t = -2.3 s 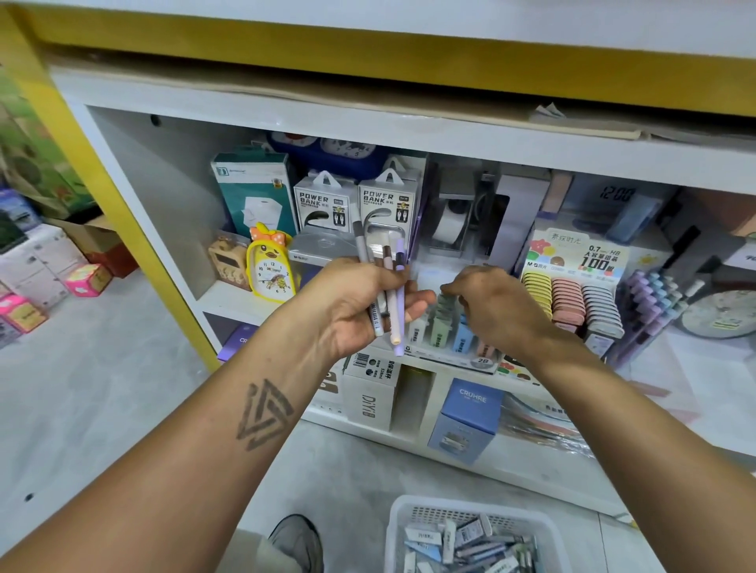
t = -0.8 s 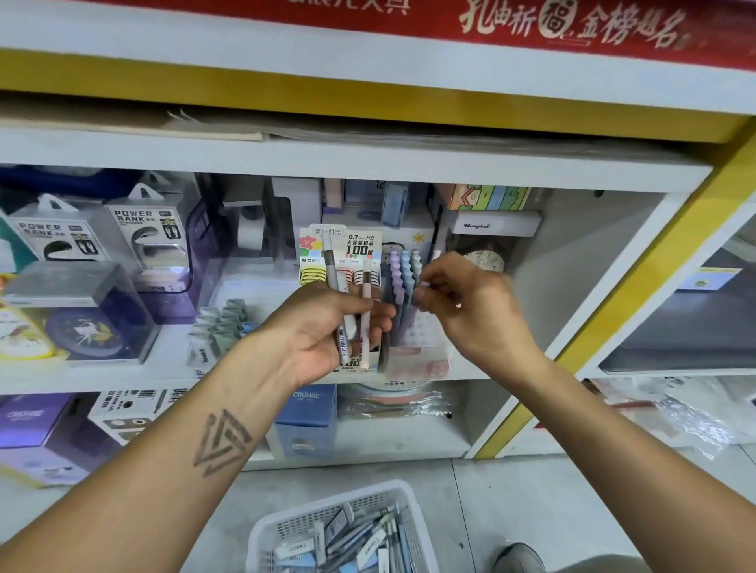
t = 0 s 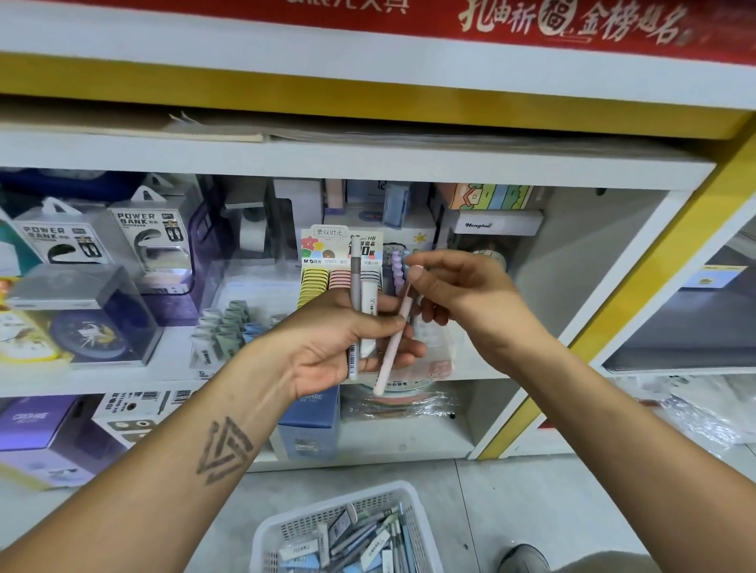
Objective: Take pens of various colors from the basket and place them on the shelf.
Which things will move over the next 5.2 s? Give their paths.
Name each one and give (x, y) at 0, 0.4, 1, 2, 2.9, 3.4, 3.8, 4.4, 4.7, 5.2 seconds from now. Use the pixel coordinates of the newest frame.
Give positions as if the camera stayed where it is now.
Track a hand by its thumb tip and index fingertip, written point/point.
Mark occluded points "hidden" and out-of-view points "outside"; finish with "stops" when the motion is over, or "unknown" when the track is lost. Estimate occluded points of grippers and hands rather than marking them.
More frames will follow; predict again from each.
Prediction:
pale pink pen: (396, 337) (450, 276) (427, 292) hidden hidden hidden hidden hidden hidden hidden
grey pen with white tip: (356, 307) (347, 296) (357, 304) (283, 287) (167, 316) (158, 318) (164, 319) (191, 313) (287, 323) (447, 291)
white eraser: (369, 312) (371, 309) (374, 305) (343, 285) (270, 306) (272, 289) (275, 314) hidden hidden hidden
left hand: (404, 329)/(417, 319) (384, 298)/(390, 296) (391, 305)/(409, 304) (320, 287)/(332, 279) (177, 282)/(191, 285) (163, 299)/(193, 297) (167, 300)/(199, 299) (203, 296)/(228, 290) (304, 309)/(308, 296) (385, 309)/(398, 275)
right hand: (414, 276)/(410, 269) (469, 249)/(472, 242) (445, 259)/(444, 264) (361, 280)/(366, 275) (288, 286)/(285, 281) (277, 278)/(273, 274) (285, 300)/(265, 295) (266, 278)/(255, 271) (303, 260)/(297, 250) (469, 236)/(475, 233)

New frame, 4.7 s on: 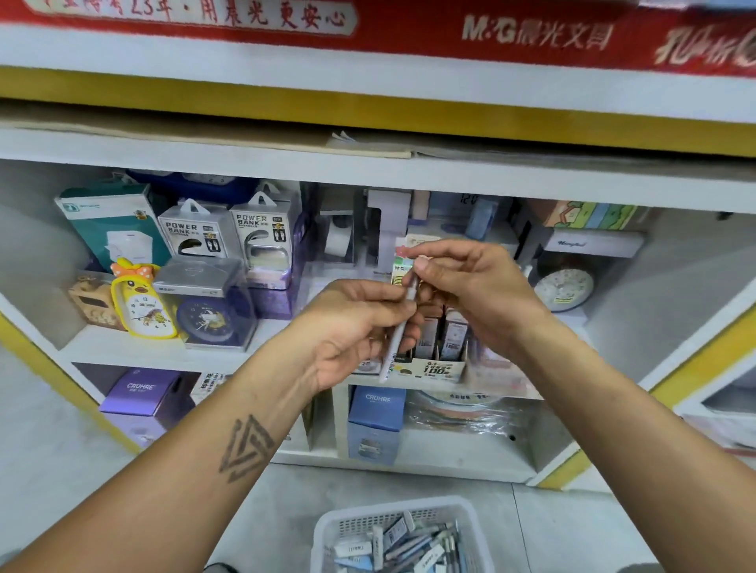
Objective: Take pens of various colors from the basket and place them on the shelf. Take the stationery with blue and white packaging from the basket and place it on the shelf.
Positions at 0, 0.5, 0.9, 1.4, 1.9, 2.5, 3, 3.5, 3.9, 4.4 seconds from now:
grey pen with white tip: (399, 325) (550, 308) (545, 302) (524, 324) (530, 308) hidden hidden hidden hidden hidden
bunch of pens and erasers: hidden hidden hidden hidden hidden (412, 562) (412, 562) (412, 562) outside outside
left hand: (415, 313)/(419, 301) (486, 320)/(498, 288) (514, 330)/(512, 283) (499, 328)/(503, 281) (481, 326)/(496, 305) (386, 533)/(387, 516) outside/(391, 538) outside/(401, 545) outside/(406, 565) outside
right hand: (416, 268)/(408, 258) (577, 255)/(582, 252) (561, 278)/(567, 278) (533, 293)/(541, 292) (548, 292)/(528, 276) (458, 555)/(446, 555) outside outside/(458, 564) outside outside

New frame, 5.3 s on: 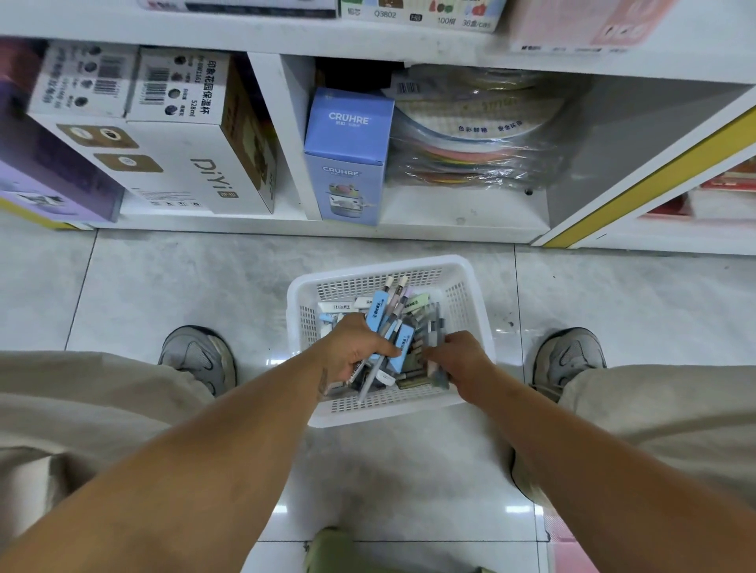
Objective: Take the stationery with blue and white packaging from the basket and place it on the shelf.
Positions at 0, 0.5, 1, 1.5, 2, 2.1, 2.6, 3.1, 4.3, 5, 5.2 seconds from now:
bunch of pens and erasers: (380, 333) (406, 313) (444, 220) (445, 97) outside outside outside outside outside hidden hidden
dark pencil lead case: (436, 348) (467, 315) (543, 231) (566, 215) outside outside outside outside outside hidden hidden
blue eraser: (402, 346) (435, 322) (502, 237) (555, 97) outside outside outside outside outside outside outside
blue eraser: (377, 311) (398, 276) (440, 156) outside hidden hidden hidden hidden hidden hidden hidden
purple pen: hidden (434, 279) (505, 158) hidden hidden hidden outside hidden hidden hidden hidden
left hand: (399, 358)/(392, 341) (430, 339)/(434, 312) (486, 265)/(489, 233) (538, 148)/(503, 102) outside outside outside outside outside unknown
right hand: (423, 355)/(426, 353) (432, 335)/(426, 327) (499, 255)/(504, 241) (574, 96)/(539, 128) outside outside outside outside unknown

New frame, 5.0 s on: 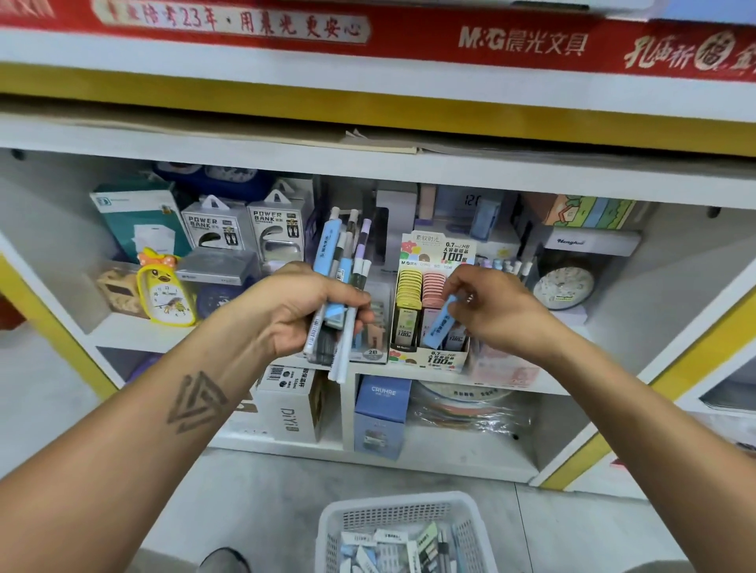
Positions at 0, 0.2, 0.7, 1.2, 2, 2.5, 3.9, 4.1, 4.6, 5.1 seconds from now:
bunch of pens and erasers: (338, 295) (320, 297) (279, 304) (278, 306) (338, 322) (323, 304) (287, 299) (308, 298) (396, 300) (450, 302)
blue eraser: (442, 321) (406, 304) (363, 286) (354, 308) hidden hidden hidden hidden hidden hidden
blue eraser: (327, 247) (307, 250) (265, 254) (264, 258) (338, 271) (381, 243) (342, 304) hidden hidden hidden
purple pen: (360, 250) (341, 254) (297, 260) (297, 263) (325, 266) (344, 267) (306, 255) (332, 256) (451, 260) (519, 298)
grey pen with white tip: hidden hidden hidden hidden hidden hidden (300, 333) (317, 338) (404, 339) (461, 338)
pale blue-grey pen: hidden hidden hidden hidden hidden hidden (292, 340) (310, 342) (397, 339) (454, 337)
left hand: (366, 309)/(362, 302) (347, 310)/(342, 300) (306, 313)/(305, 306) (305, 318)/(303, 310) (365, 338)/(362, 321) (349, 319)/(345, 309) (314, 308)/(316, 301) (335, 311)/(337, 303) (429, 318)/(437, 310) (486, 320)/(481, 313)
right hand: (451, 302)/(442, 299) (418, 290)/(412, 283) (373, 274)/(370, 268) (372, 302)/(363, 307) (331, 255)/(349, 259) (377, 231)/(371, 233) (350, 283)/(342, 285) (347, 251)/(339, 258) (475, 235)/(476, 225) (524, 275)/(524, 266)

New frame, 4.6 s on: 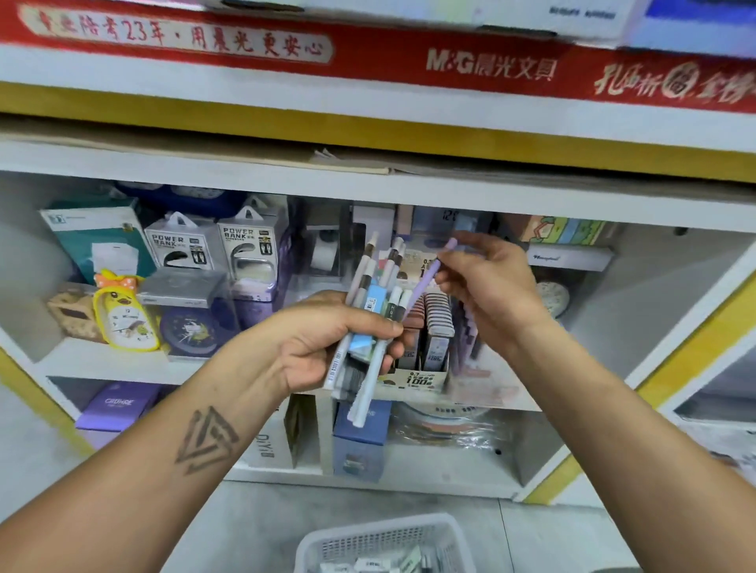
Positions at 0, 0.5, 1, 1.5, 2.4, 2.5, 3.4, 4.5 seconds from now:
bunch of pens and erasers: (369, 325) (425, 324) (428, 340) (434, 338) (450, 321) (451, 320) (454, 318) (448, 320)
purple pen: (426, 279) (496, 319) (486, 347) (479, 345) hidden hidden hidden hidden
grey pen with white tip: (378, 366) (437, 362) (439, 377) (450, 375) (544, 311) (529, 309) (504, 305) hidden
pale blue-grey pen: (371, 366) (430, 361) (432, 376) (440, 377) (462, 355) (463, 355) (469, 354) (509, 314)
pale green eraser: hidden hidden hidden (451, 324) (469, 310) (470, 309) (474, 311) (464, 331)
left hand: (404, 343)/(412, 334) (463, 344)/(458, 334) (464, 362)/(458, 350) (466, 362)/(469, 360) (486, 339)/(483, 335) (487, 339)/(483, 333) (493, 341)/(490, 334) (484, 336)/(483, 331)
right hand: (450, 253)/(451, 244) (500, 295)/(500, 285) (488, 337)/(489, 328) (490, 345)/(483, 346) (562, 279)/(566, 269) (552, 285)/(555, 278) (500, 286)/(498, 297) (518, 298)/(524, 299)

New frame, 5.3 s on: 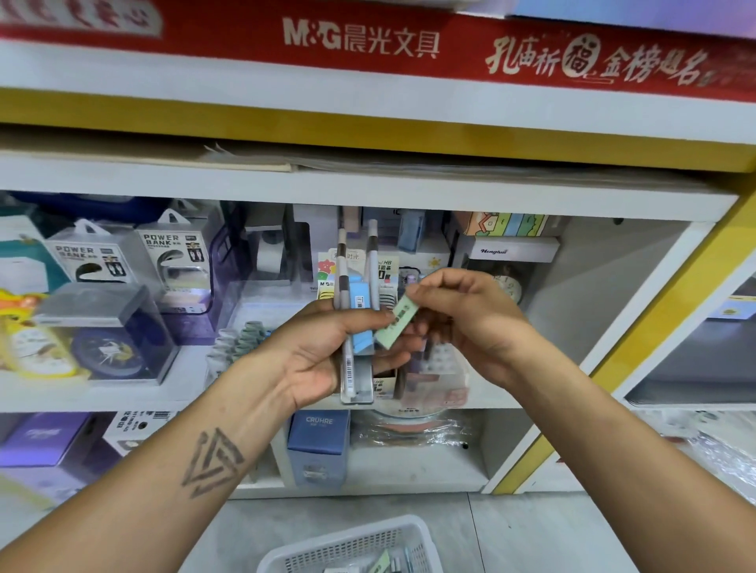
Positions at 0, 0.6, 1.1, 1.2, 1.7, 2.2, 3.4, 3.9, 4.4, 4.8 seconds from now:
bunch of pens and erasers: (358, 319) (217, 304) (139, 309) (125, 311) (115, 318) (180, 321) (385, 331) (389, 334) (376, 335) (375, 340)
pale green eraser: (397, 321) (325, 325) (258, 310) (253, 303) (251, 324) hidden hidden hidden hidden hidden
grey pen with white tip: (373, 262) (235, 248) (158, 255) (146, 255) (135, 260) (210, 265) (464, 322) (459, 325) hidden hidden
pale pink pen: hidden (224, 249) (147, 256) (133, 257) (124, 265) (200, 262) (424, 293) (433, 296) (471, 299) (458, 313)
left hand: (396, 330)/(408, 329) (255, 307)/(255, 306) (178, 314)/(177, 311) (169, 319)/(165, 314) (161, 324)/(157, 320) (220, 332)/(223, 330) (422, 344)/(426, 344) (427, 350)/(432, 345) (412, 349)/(422, 346) (408, 355)/(411, 359)
right hand: (407, 294)/(408, 303) (340, 309)/(343, 307) (282, 295)/(272, 288) (278, 286)/(267, 282) (262, 306)/(255, 309) (258, 259)/(257, 260) (475, 297)/(475, 285) (472, 298)/(465, 297) (506, 255)/(505, 249) (458, 286)/(467, 285)

